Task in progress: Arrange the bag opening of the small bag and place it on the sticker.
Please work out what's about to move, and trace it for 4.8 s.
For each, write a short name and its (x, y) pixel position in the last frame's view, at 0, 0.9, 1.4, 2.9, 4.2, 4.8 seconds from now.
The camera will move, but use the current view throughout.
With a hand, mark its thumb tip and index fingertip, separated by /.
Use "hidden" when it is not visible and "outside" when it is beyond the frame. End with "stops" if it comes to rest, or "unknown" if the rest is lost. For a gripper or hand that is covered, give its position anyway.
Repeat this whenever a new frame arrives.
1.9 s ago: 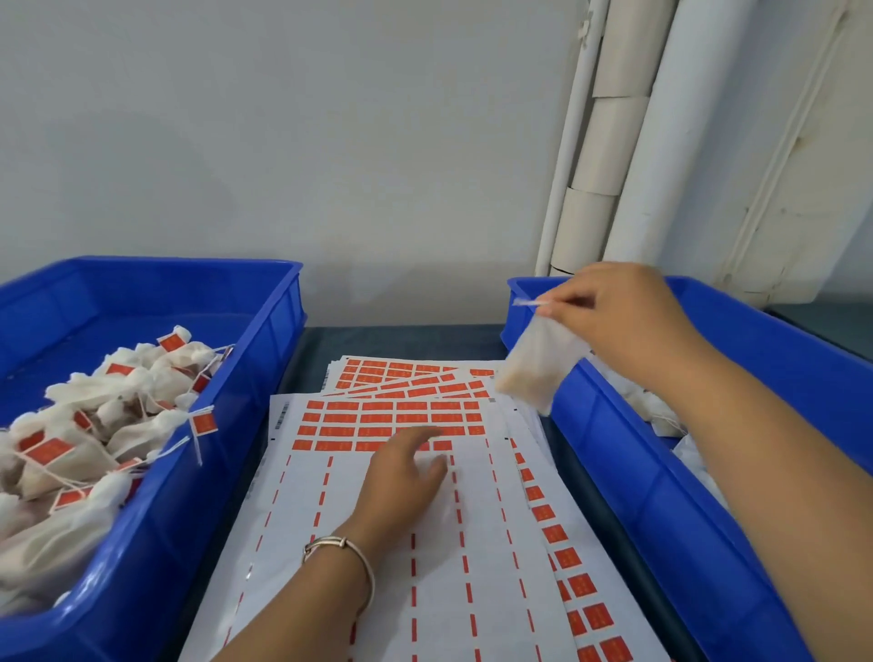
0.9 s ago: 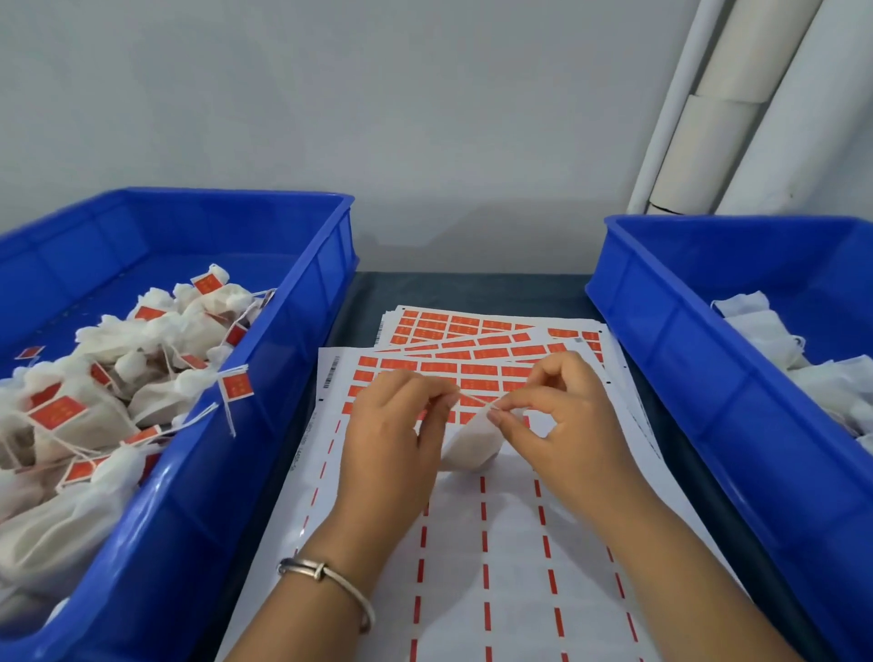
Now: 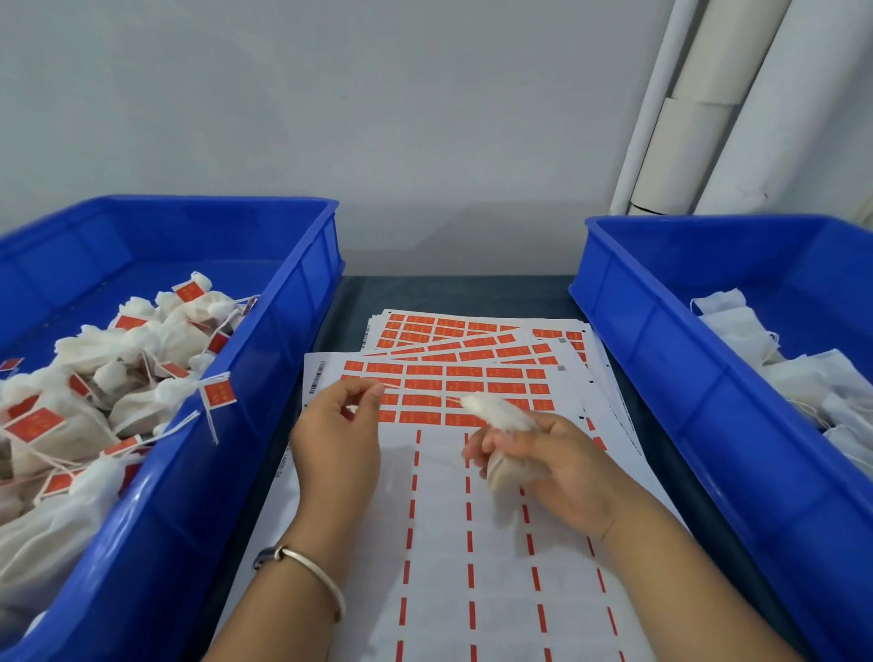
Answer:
small white drawstring bag: (506, 444) (498, 462) (486, 458) (501, 454) (492, 503) (516, 489)
left hand: (375, 380)/(372, 374) (483, 437)/(499, 443) (461, 422)/(469, 431) (495, 435)/(487, 424) (403, 390)/(403, 386) (454, 389)/(453, 382)
right hand: (480, 436)/(465, 427) (464, 460)/(459, 470) (455, 465)/(462, 448) (477, 416)/(466, 413) (464, 483)/(432, 435) (501, 417)/(491, 419)

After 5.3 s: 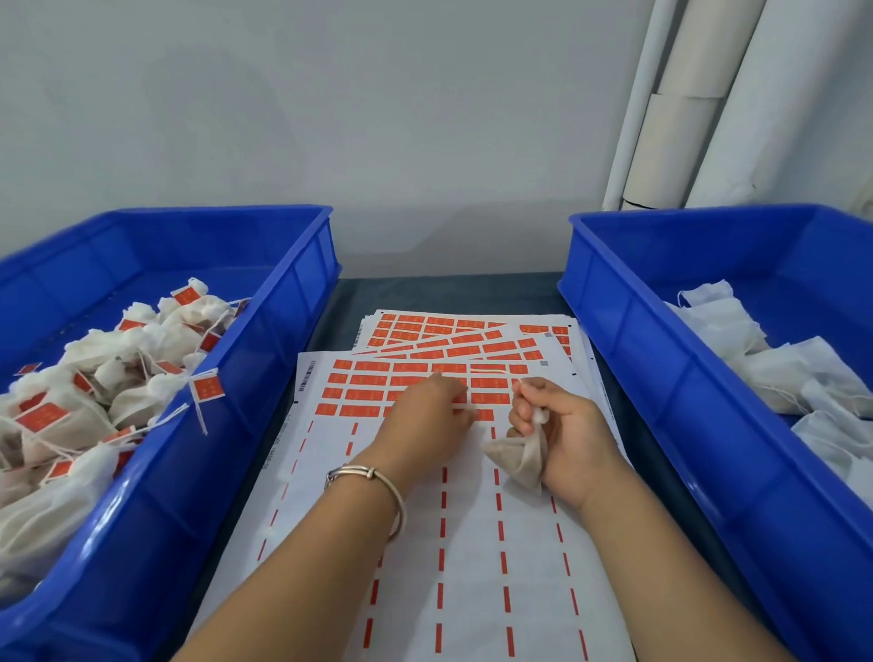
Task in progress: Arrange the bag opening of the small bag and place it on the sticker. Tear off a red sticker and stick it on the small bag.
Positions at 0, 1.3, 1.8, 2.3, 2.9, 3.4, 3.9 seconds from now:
small white drawstring bag: (520, 456) (510, 455) (510, 455) (510, 454) (507, 451) (496, 448) (498, 443)
red label sticker: hidden hidden hidden hidden (481, 415) (449, 379) (490, 365)
left hand: (477, 404)/(471, 384) (492, 418)/(498, 403) (493, 411)/(488, 419) (492, 403)/(487, 413) (489, 404)/(490, 395) (444, 357)/(447, 365) (471, 360)/(485, 366)
right hand: (515, 385)/(512, 389) (506, 391)/(496, 392) (506, 391)/(496, 390) (507, 390)/(498, 391) (505, 383)/(493, 387) (493, 378)/(494, 367) (515, 362)/(510, 364)

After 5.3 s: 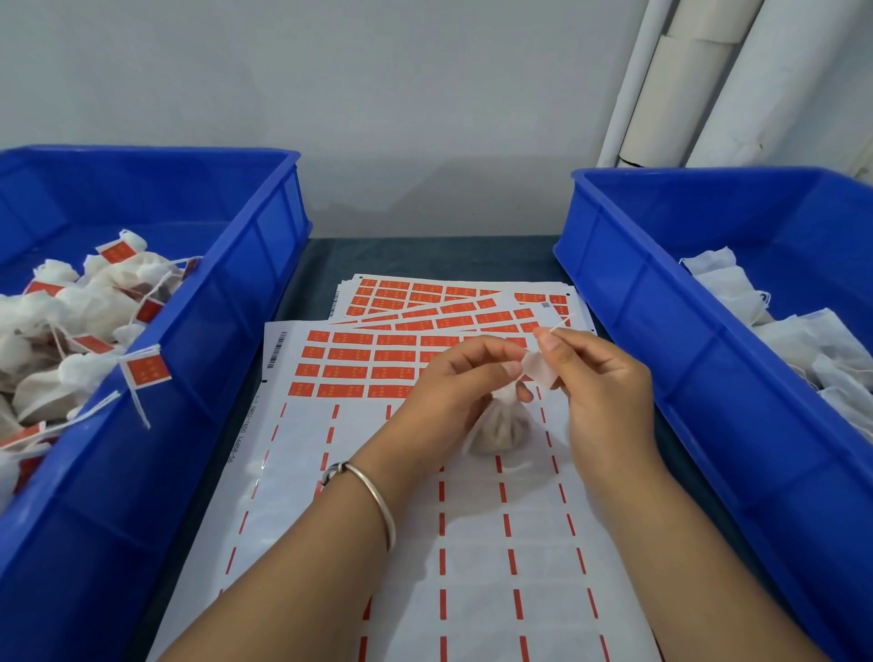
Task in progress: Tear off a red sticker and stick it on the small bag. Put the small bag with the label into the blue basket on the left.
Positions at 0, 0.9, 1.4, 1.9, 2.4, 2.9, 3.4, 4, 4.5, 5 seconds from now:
small white drawstring bag: (499, 424) (488, 422) (477, 420) (429, 363) (56, 296) outside hidden hidden hidden hidden
red label sticker: (536, 366) (517, 364) (511, 361) (426, 297) (38, 168) outside hidden hidden hidden hidden
left hand: (521, 365)/(541, 361) (525, 370)/(520, 353) (507, 345)/(514, 350) (414, 295)/(424, 298) outside/(4, 138) outside outside (502, 515)/(491, 454) (526, 495)/(492, 412) (526, 498)/(491, 416)
right hand: (542, 330)/(535, 328) (521, 346)/(523, 325) (511, 344)/(547, 307) (520, 349)/(507, 331) (492, 367)/(478, 398) (473, 379)/(467, 406) (451, 414)/(444, 406) (827, 319)/(777, 308) (819, 438)/(820, 440) outside

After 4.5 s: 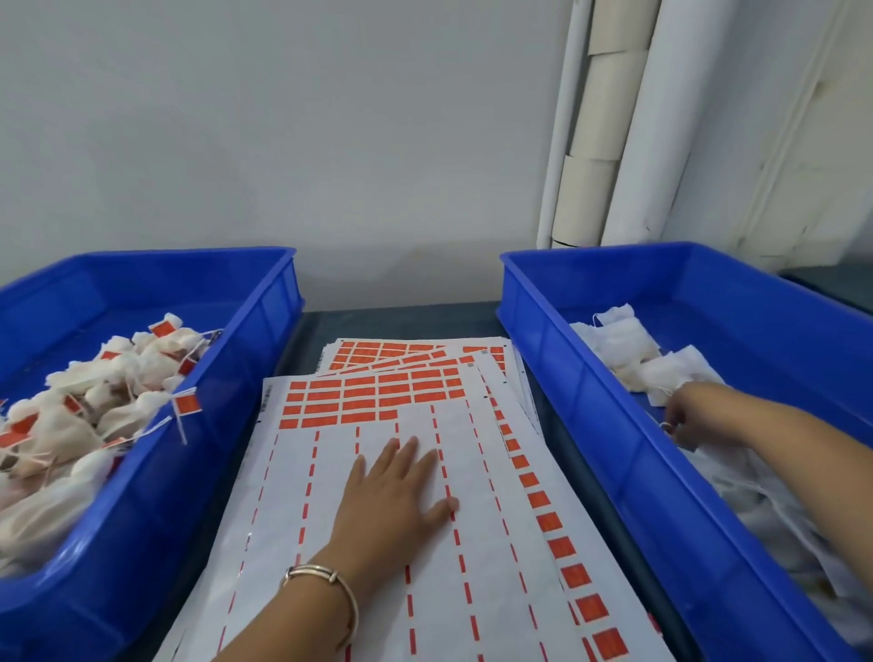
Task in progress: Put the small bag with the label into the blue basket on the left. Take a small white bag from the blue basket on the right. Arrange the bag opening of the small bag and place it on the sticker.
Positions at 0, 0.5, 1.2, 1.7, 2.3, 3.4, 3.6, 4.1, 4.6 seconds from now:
small white drawstring bag: hidden hidden (675, 373) (668, 333) (456, 329) (395, 442) (402, 431) (407, 481) (441, 432)
left hand: (457, 492)/(435, 435) (457, 494)/(435, 437) (454, 493)/(434, 438) (454, 491)/(433, 440) (400, 360)/(411, 359) (376, 418)/(382, 404) (370, 404)/(368, 395) (318, 392)/(313, 382) (362, 428)/(368, 426)
right hand: (678, 441)/(677, 442) (695, 373)/(694, 372) (645, 408)/(649, 391) (694, 334)/(677, 338) (465, 313)/(450, 316) (379, 418)/(379, 416) (391, 422)/(395, 414) (379, 492)/(385, 480) (421, 410)/(409, 401)

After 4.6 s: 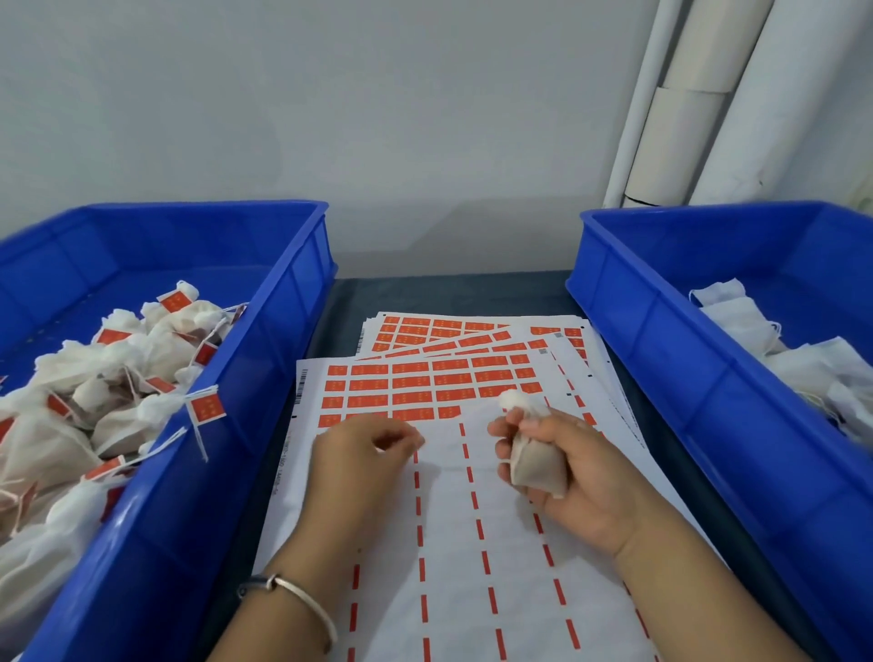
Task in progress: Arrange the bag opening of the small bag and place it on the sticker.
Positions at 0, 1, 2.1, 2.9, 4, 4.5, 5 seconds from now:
small white drawstring bag: (535, 450) (490, 487) (500, 495) (506, 482) (506, 492) (463, 508) (494, 451)
left hand: (424, 434)/(432, 431) (470, 439)/(477, 450) (461, 444)/(453, 431) (489, 453)/(480, 441) (414, 414)/(413, 424) (424, 393)/(421, 398) (432, 386)/(433, 363)
right hand: (514, 423)/(498, 411) (456, 480)/(464, 466) (466, 452)/(457, 461) (473, 435)/(463, 432) (471, 462)/(478, 439) (459, 419)/(434, 425) (476, 369)/(466, 375)

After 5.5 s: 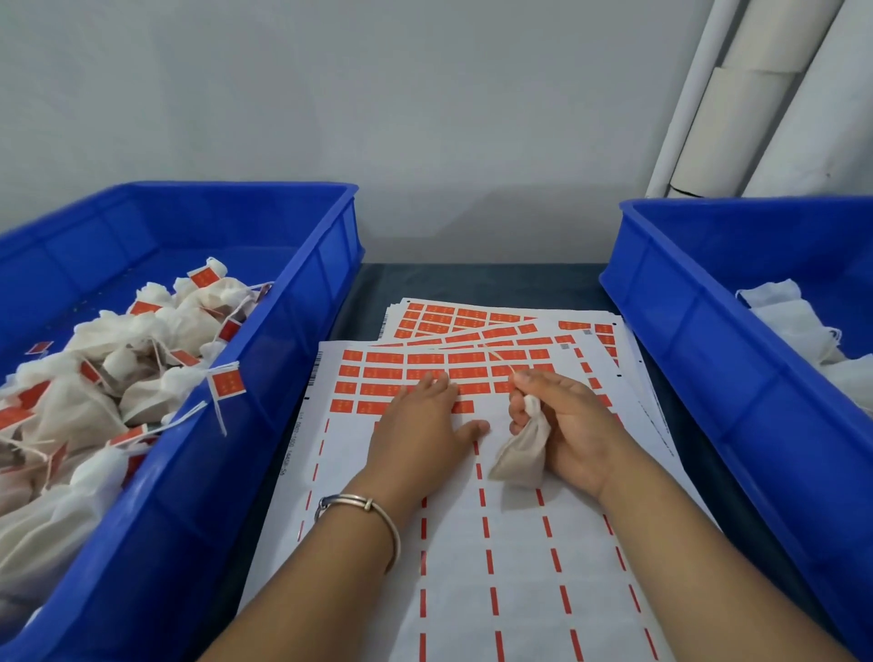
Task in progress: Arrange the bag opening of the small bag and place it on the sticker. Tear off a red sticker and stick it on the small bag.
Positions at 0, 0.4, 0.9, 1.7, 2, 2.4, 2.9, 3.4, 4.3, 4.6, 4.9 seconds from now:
small white drawstring bag: (522, 450) (514, 456) (515, 456) (513, 453) (508, 452) (509, 453) (510, 453) (511, 452) (507, 447) (504, 443) (498, 442)
red label sticker: (462, 407) (462, 407) (471, 402) (443, 366) (430, 348) (491, 344) (506, 355) (513, 356) (520, 368) (516, 360) (506, 363)
left hand: (491, 418)/(455, 369) (484, 414)/(460, 379) (477, 399)/(472, 389) (436, 369)/(439, 381) (416, 341)/(436, 349) (483, 336)/(499, 337) (500, 345)/(511, 348) (499, 346)/(515, 349) (544, 367)/(543, 346) (531, 355)/(536, 335) (521, 350)/(519, 347)
right hand: (507, 372)/(498, 373) (499, 379)/(487, 373) (498, 381)/(488, 373) (505, 358)/(494, 358) (509, 335)/(501, 341) (506, 336)/(509, 335) (519, 329)/(520, 332) (527, 326)/(531, 333) (531, 322)/(528, 328) (522, 347)/(526, 313) (517, 345)/(529, 295)

